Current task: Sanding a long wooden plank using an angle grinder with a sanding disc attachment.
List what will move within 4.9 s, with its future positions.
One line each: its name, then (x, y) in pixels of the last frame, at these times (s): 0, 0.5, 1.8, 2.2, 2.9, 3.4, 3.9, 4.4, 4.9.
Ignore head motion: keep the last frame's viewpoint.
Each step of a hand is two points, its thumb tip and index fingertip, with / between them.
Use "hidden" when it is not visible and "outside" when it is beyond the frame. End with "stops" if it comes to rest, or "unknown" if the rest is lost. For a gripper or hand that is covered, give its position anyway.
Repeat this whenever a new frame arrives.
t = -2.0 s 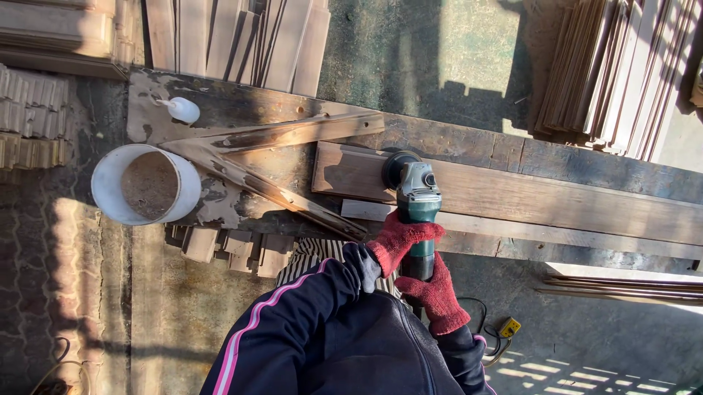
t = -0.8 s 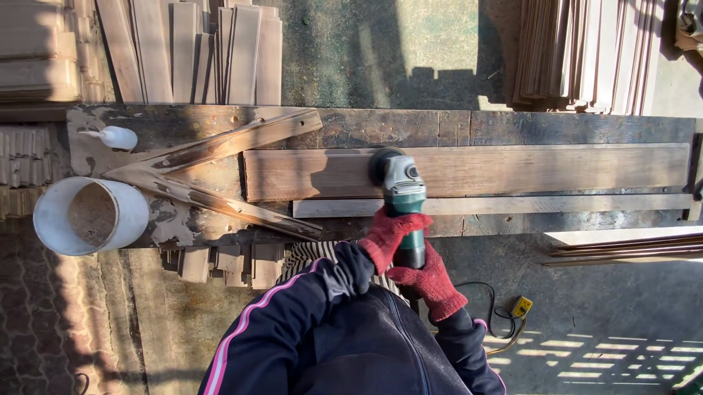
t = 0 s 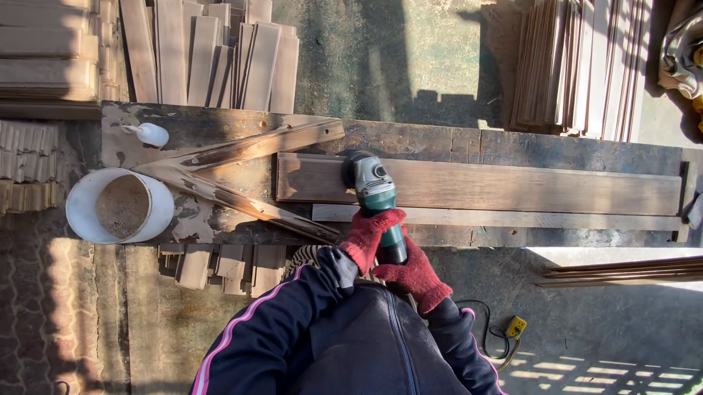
teal angle grinder with sanding disc: (378, 197) (424, 198) (462, 209) (447, 210) (335, 214) (417, 208) (319, 213) (358, 206) (309, 213)
left hand: (410, 213)/(396, 207) (445, 217)/(430, 209) (484, 234)/(465, 220) (477, 232)/(454, 221) (365, 221)/(361, 221) (443, 229)/(426, 218) (353, 223)/(346, 221) (375, 220)/(369, 216) (344, 216)/(337, 217)
right hand: (373, 269)/(389, 250) (402, 268)/(417, 259) (431, 268)/(443, 261) (429, 275)/(439, 260) (351, 284)/(360, 254) (404, 279)/(417, 262) (326, 284)/(337, 254) (354, 279)/(368, 258) (323, 282)/(334, 252)

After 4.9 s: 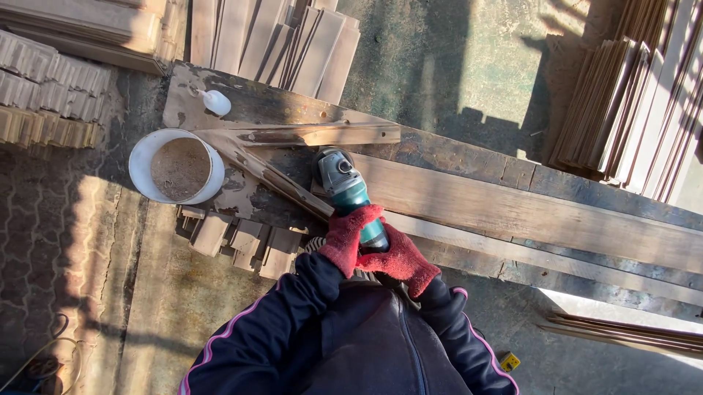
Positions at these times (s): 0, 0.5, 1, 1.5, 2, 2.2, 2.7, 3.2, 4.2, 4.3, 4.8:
teal angle grinder with sanding disc: (350, 196) (461, 224) (376, 205) (388, 194) (395, 199) (368, 190) (420, 205) (364, 194) (440, 205) (411, 201) (476, 207)
left hand: (384, 207)/(373, 206) (485, 250)/(468, 232) (405, 229)/(400, 219) (418, 211)/(405, 202) (413, 212)/(404, 206) (399, 207)/(388, 203) (441, 227)/(426, 214) (389, 209)/(376, 207) (462, 219)/(441, 209) (436, 213)/(413, 208) (499, 222)/(477, 213)
right hand: (353, 266)/(366, 240) (426, 285)/(439, 276) (366, 274)/(379, 252) (376, 265)/(390, 247) (380, 268)/(394, 250) (362, 260)/(375, 239) (401, 275)/(415, 262) (360, 260)/(374, 238) (433, 269)/(439, 247) (416, 267)/(420, 243) (463, 269)/(467, 250)

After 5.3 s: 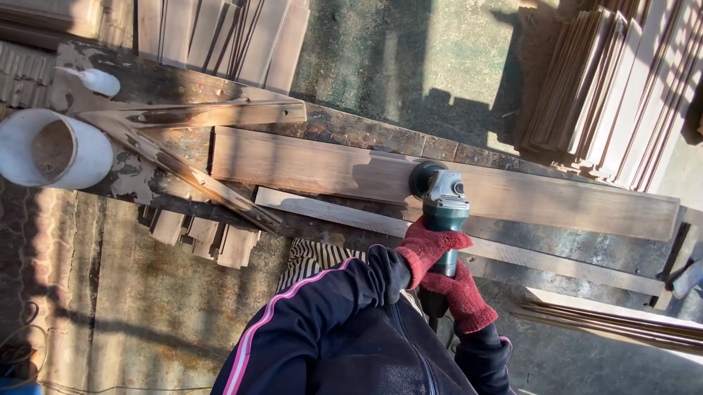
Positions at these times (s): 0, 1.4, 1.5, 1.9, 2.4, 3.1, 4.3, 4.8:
teal angle grinder with sanding disc: (445, 216) (311, 211) (287, 206) (292, 213) (279, 197) (257, 196) (290, 173) (373, 178)
left hand: (469, 238)/(452, 223) (318, 232)/(319, 218) (307, 221)/(304, 211) (306, 223)/(306, 215) (299, 212)/(298, 203) (285, 204)/(284, 202) (308, 187)/(304, 182) (388, 195)/(381, 185)
right hand: (420, 282)/(428, 266) (330, 280)/(333, 253) (299, 275)/(305, 252) (301, 282)/(312, 263) (290, 269)/(300, 246) (258, 267)/(270, 242) (274, 237)/(297, 216) (344, 241)/(363, 228)

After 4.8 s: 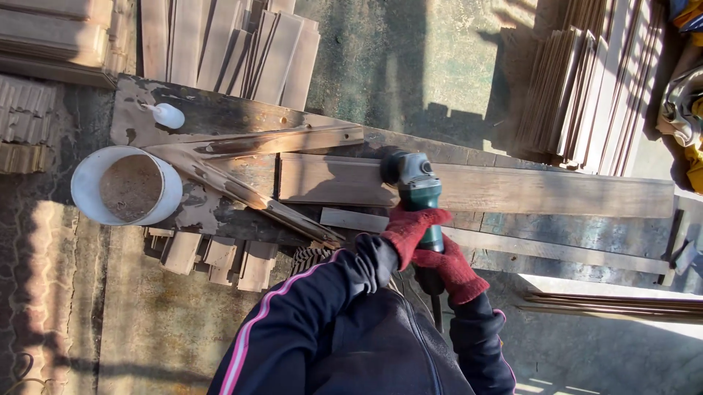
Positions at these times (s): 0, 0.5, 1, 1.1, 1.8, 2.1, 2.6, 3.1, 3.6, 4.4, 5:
teal angle grinder with sanding disc: (421, 195) (363, 197) (475, 207) (486, 212) (345, 218) (332, 234) (341, 253) (377, 232) (440, 227) (496, 240) (437, 225)
long wide wooden plank: (478, 189) (478, 189) (478, 189) (478, 189) (478, 189) (478, 189) (475, 200) (490, 225) (494, 206) stops
left hand: (439, 210)/(423, 202) (387, 208)/(371, 206) (486, 222)/(470, 210) (501, 232)/(483, 219) (375, 234)/(362, 224) (351, 248)/(350, 229) (357, 262)/(353, 240) (395, 255)/(388, 228) (472, 251)/(463, 239) (523, 264)/(503, 248) (464, 248)/(443, 233)
right hand: (405, 260)/(416, 245) (362, 262)/(372, 238) (450, 260)/(456, 251) (461, 266)/(468, 258) (349, 282)/(353, 255) (418, 202)/(440, 172) (443, 204)/(471, 171) (453, 225)/(488, 196) (415, 287)/(430, 259) (473, 296)/(477, 283) (411, 289)/(426, 272)

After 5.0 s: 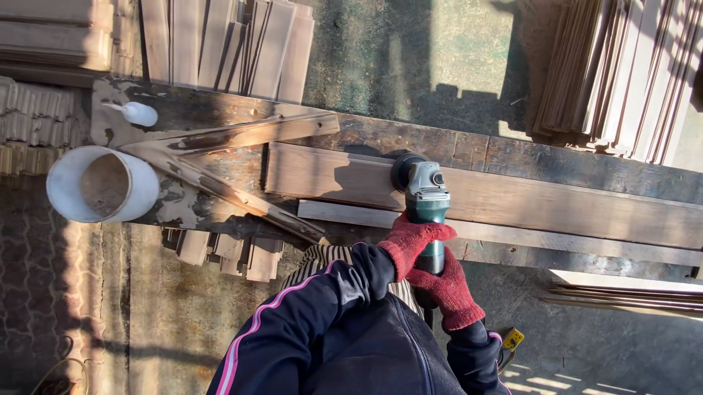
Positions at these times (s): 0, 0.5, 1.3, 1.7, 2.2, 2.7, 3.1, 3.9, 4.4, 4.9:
teal angle grinder with sanding disc: (427, 207) (330, 195) (527, 231) (441, 218) (472, 216) (461, 220) (489, 224) (471, 216) (371, 210) (464, 222)
left hand: (453, 232)/(435, 216) (361, 212)/(351, 203) (552, 261)/(527, 238) (471, 241)/(448, 222) (500, 241)/(476, 220) (499, 246)/(470, 227) (519, 251)/(495, 229) (504, 242)/(478, 223) (404, 231)/(383, 217) (484, 248)/(465, 228)
right hand: (398, 276)/(419, 257) (327, 268)/(347, 233) (483, 288)/(498, 276) (426, 290)/(439, 262) (442, 281)/(457, 259) (440, 289)/(453, 262) (457, 289)/(470, 265) (449, 287)/(463, 262) (365, 284)/(380, 247) (429, 290)/(445, 268)

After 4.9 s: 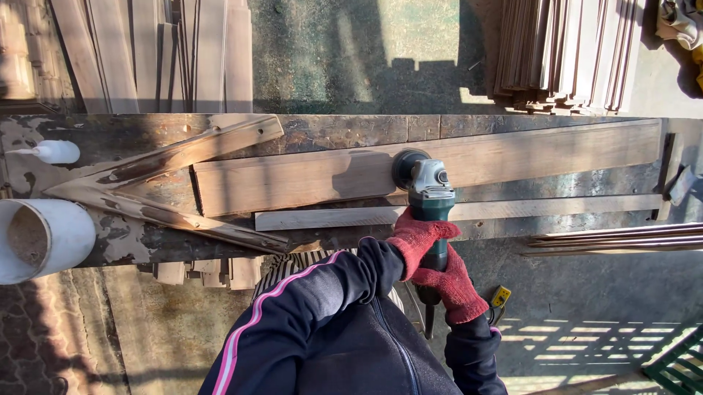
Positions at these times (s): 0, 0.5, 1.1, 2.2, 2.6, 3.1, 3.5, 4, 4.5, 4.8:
teal angle grinder with sanding disc: (431, 205) (411, 210) (417, 212) (385, 226) (318, 230) (331, 230) (367, 223) (309, 227) (288, 215) (403, 204)
left hand: (452, 229)/(432, 211) (438, 234)/(418, 217) (444, 236)/(424, 218) (412, 248)/(394, 229) (354, 246)/(339, 235) (364, 248)/(347, 234) (393, 247)/(374, 230) (337, 242)/(330, 234) (326, 230)/(318, 218) (424, 229)/(409, 211)
right hand: (405, 279)/(420, 254) (389, 286)/(404, 257) (393, 286)/(408, 258) (367, 300)/(383, 272) (317, 307)/(332, 263) (325, 308)/(339, 270) (351, 299)/(368, 268) (313, 305)/(327, 265) (301, 288)/(313, 250) (391, 279)/(402, 252)

